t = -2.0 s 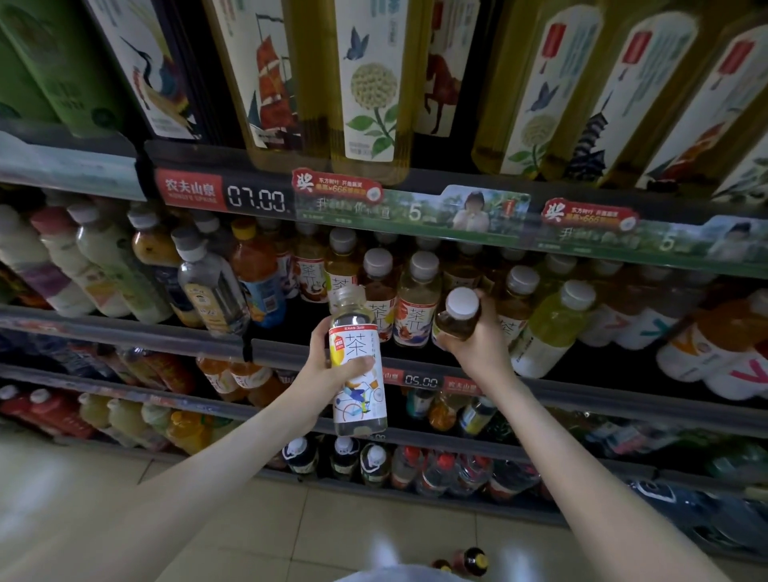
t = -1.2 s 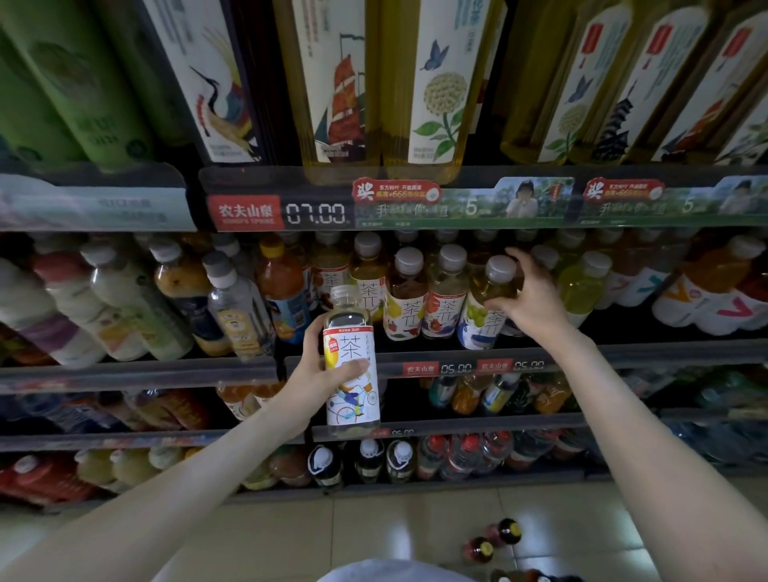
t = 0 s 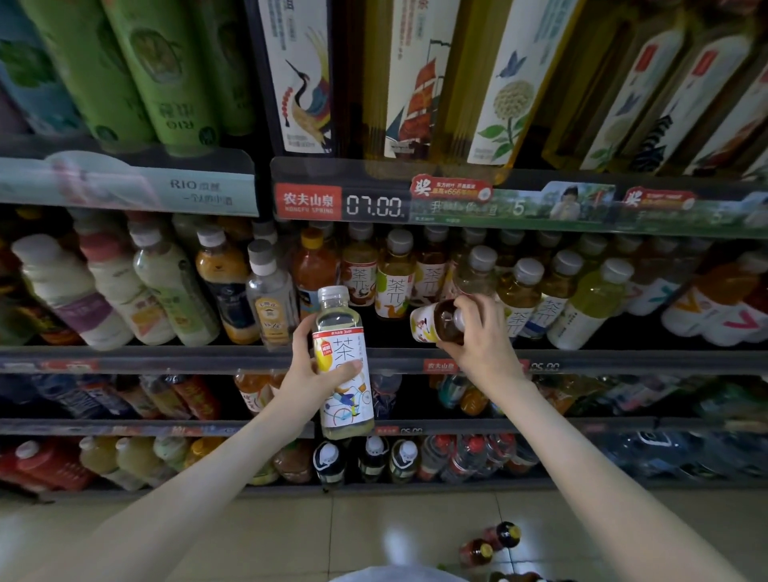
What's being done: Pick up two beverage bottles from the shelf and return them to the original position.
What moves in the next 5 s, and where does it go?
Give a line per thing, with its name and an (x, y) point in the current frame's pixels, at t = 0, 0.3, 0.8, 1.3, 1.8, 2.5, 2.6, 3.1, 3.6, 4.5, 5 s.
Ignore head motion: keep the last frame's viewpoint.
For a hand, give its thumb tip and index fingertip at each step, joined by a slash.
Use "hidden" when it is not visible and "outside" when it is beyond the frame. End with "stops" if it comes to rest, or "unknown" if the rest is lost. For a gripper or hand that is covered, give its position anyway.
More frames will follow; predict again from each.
pale yellow tea bottle with cyclist label: (342, 366) (357, 361) (357, 357) (374, 349) (511, 358) (626, 350) (631, 350) (645, 352) (650, 356) (633, 348) (616, 350)
amber tea bottle with blue and green label: (515, 300) (515, 300) (515, 300) (515, 300) (515, 300) (518, 304) (519, 301) (520, 296) (516, 281) (516, 281) (517, 294)
dark tea bottle with yellow and white label: (437, 322) (432, 307) (432, 307) (429, 301) (433, 289) stops
amber tea bottle with blue and green label: (550, 296) (550, 296) (550, 296) (550, 296) (550, 296) (550, 296) (550, 296) (550, 296) (565, 305) (556, 302) (546, 293)
left hand: (356, 365)/(321, 317) (372, 362)/(337, 312) (372, 353)/(323, 313) (400, 354)/(374, 329) (533, 389)/(513, 330) (501, 338)/(514, 284) (498, 333)/(510, 280) (503, 319)/(520, 266) (569, 292)/(562, 271) (558, 295)/(556, 252) (508, 317)/(518, 264)
right hand: (443, 352)/(457, 305) (433, 315)/(446, 261) (435, 292)/(439, 260) (431, 274)/(438, 239) (502, 361)/(518, 310) (613, 352)/(637, 311) (616, 353)/(639, 312) (632, 355)/(658, 317) (639, 360)/(660, 321) (621, 354)/(639, 312) (601, 353)/(624, 315)

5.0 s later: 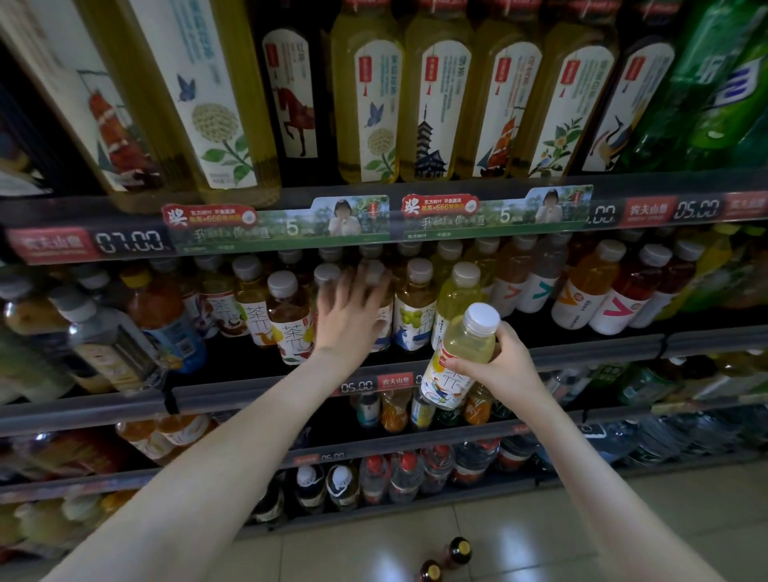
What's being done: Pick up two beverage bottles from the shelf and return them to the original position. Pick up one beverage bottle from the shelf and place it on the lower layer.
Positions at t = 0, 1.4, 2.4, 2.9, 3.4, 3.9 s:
pale yellow tea bottle with cyclist label: (460, 358) (421, 347) (321, 369) (271, 361) (260, 356) (236, 340)
orange juice bottle with yellow cap and blue label: (164, 320) (164, 320) (162, 318) (165, 322) (162, 341) (116, 350)
left hand: (371, 332)/(374, 278) (334, 323)/(343, 280) (173, 324)/(174, 277) (158, 328)/(165, 306) (141, 334)/(121, 307) (64, 325)/(56, 309)
right hand: (443, 362)/(467, 319) (407, 354)/(430, 313) (304, 378)/(330, 329) (252, 373)/(277, 322) (243, 368)/(268, 323) (222, 353)/(239, 309)

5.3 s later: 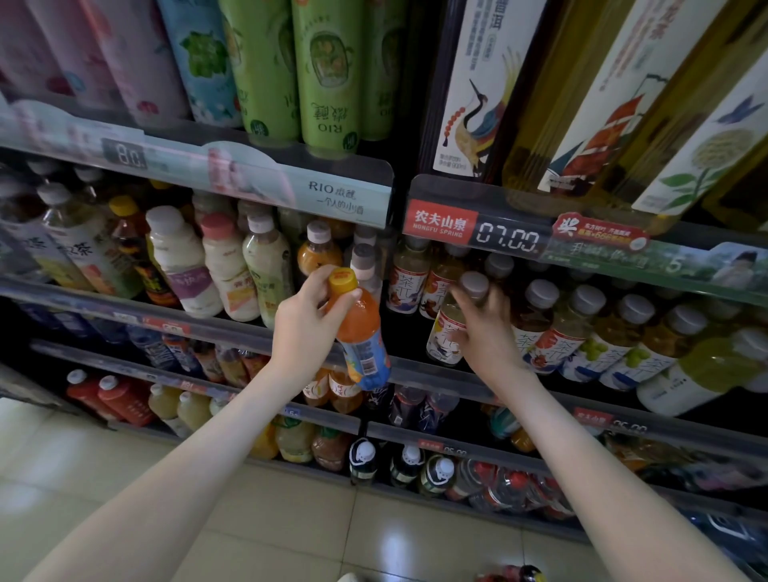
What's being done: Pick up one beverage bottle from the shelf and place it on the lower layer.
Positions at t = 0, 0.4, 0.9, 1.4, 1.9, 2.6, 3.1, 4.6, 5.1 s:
pale yellow tea bottle with cyclist label: (455, 322) (437, 306) (437, 307) (438, 307) (475, 331) (490, 331) (479, 331) hidden hidden
orange juice bottle with yellow cap and blue label: (360, 332) (355, 336) (364, 365) (395, 367) (398, 372) (465, 374) (426, 387) outside outside
left hand: (354, 289)/(334, 265) (352, 295)/(336, 274) (365, 326)/(352, 298) (393, 327)/(379, 309) (402, 332)/(386, 309) (463, 326)/(439, 297) (423, 341)/(404, 314) outside outside
right hand: (454, 328)/(452, 280) (444, 321)/(438, 263) (407, 358)/(422, 302) (422, 309)/(467, 265) (460, 330)/(493, 296) (527, 322)/(551, 273) (500, 355)/(465, 322) outside outside

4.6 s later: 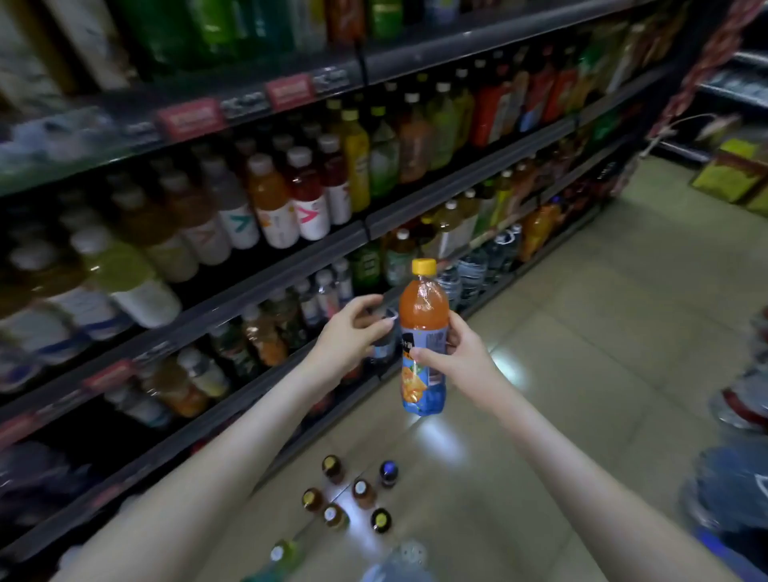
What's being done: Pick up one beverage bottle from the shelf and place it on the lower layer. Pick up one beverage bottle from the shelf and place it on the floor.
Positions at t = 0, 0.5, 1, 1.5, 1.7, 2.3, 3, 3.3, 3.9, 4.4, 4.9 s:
orange juice bottle with yellow cap and blue label: (424, 340) (654, 218) outside outside outside (749, 13) (688, 20) (676, 21) outside hidden hidden
amber tea bottle with green and orange label: hidden hidden hidden (648, 43) (648, 43) (648, 43) (650, 36) (662, 39) (700, 38) (676, 121) (629, 213)
left hand: (397, 317)/(390, 296) (570, 230)/(569, 220) (689, 164)/(695, 161) (740, 86)/(740, 86) (754, 72)/(753, 69) (705, 43)/(700, 28) (661, 46)/(653, 27) (664, 42)/(668, 26) (715, 26)/(714, 15) (708, 137)/(693, 133) (650, 199)/(636, 206)
right hand: (419, 353)/(427, 316) (631, 231)/(643, 217) (748, 157)/(754, 153) outside outside (726, 32)/(734, 16) (666, 42)/(663, 27) (654, 45)/(648, 32) (693, 55)/(690, 31) (703, 122)/(680, 130) (646, 219)/(639, 227)

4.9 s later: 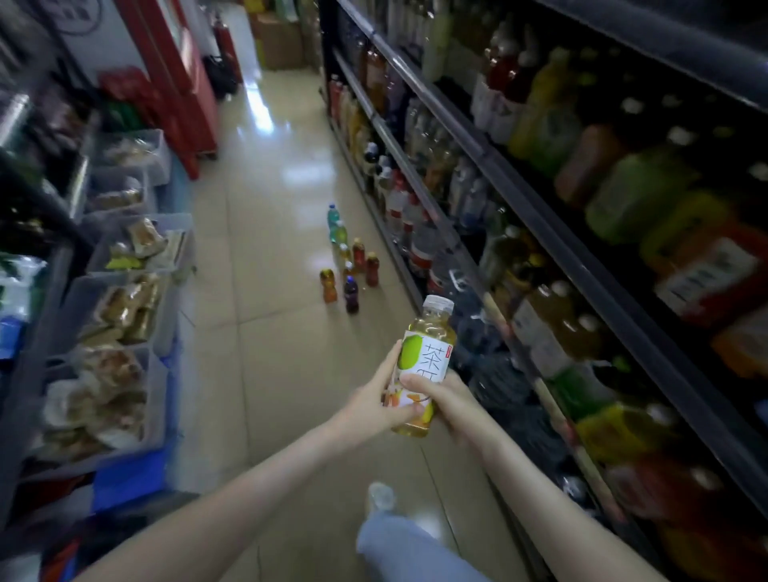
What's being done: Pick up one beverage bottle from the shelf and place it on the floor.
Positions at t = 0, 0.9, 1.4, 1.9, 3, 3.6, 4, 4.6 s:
amber tea bottle with green and orange label: (421, 366) (305, 60) (342, 6) outside outside (401, 8) stops
left hand: (431, 408)/(411, 336) (296, 57)/(304, 39) (329, 11)/outside outside outside outside outside outside
right hand: (400, 383)/(395, 373) (294, 45)/(301, 58) (334, 3)/(339, 1) outside (379, 1)/outside (391, 12)/(409, 7) (392, 28)/outside (392, 25)/outside

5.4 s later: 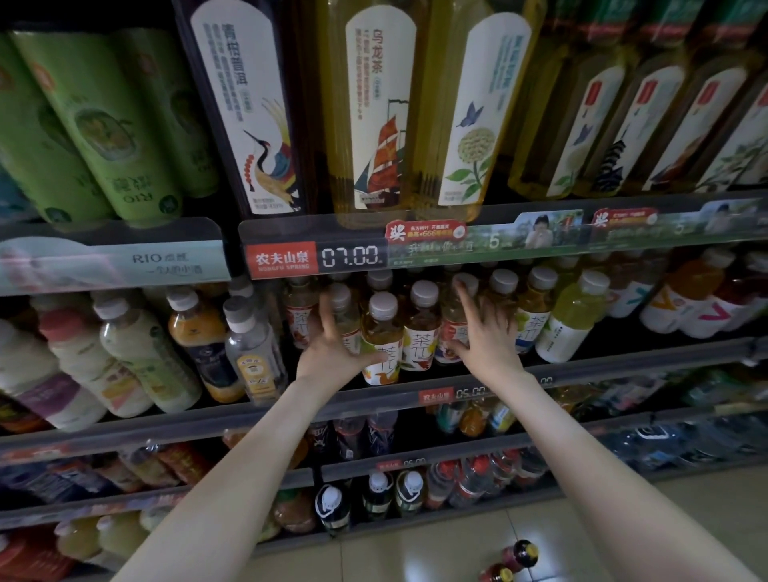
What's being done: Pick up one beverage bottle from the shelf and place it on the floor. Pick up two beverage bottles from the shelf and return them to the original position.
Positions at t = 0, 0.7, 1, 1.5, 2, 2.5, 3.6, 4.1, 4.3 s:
pale yellow tea bottle with cyclist label: (343, 324) (338, 326) (339, 329) (339, 329) (339, 329) (346, 335) (215, 419) (200, 425) (251, 413)
peach tea bottle with red and white label: (456, 319) (456, 319) (456, 319) (456, 319) (456, 319) (459, 329) (344, 365) (337, 341) (332, 343)
left hand: (386, 353)/(322, 291) (378, 365)/(379, 305) (383, 368)/(379, 306) (456, 353)/(453, 312) (380, 362)/(375, 310) (335, 331)/(344, 281) (206, 355)/(187, 319) (201, 370)/(178, 329) (262, 363)/(243, 324)
right hand: (446, 337)/(463, 278) (459, 345)/(468, 288) (459, 351)/(469, 285) (518, 342)/(532, 300) (478, 330)/(491, 278) (460, 324)/(459, 275) (353, 349)/(358, 319) (344, 318)/(329, 275) (317, 355)/(308, 294)

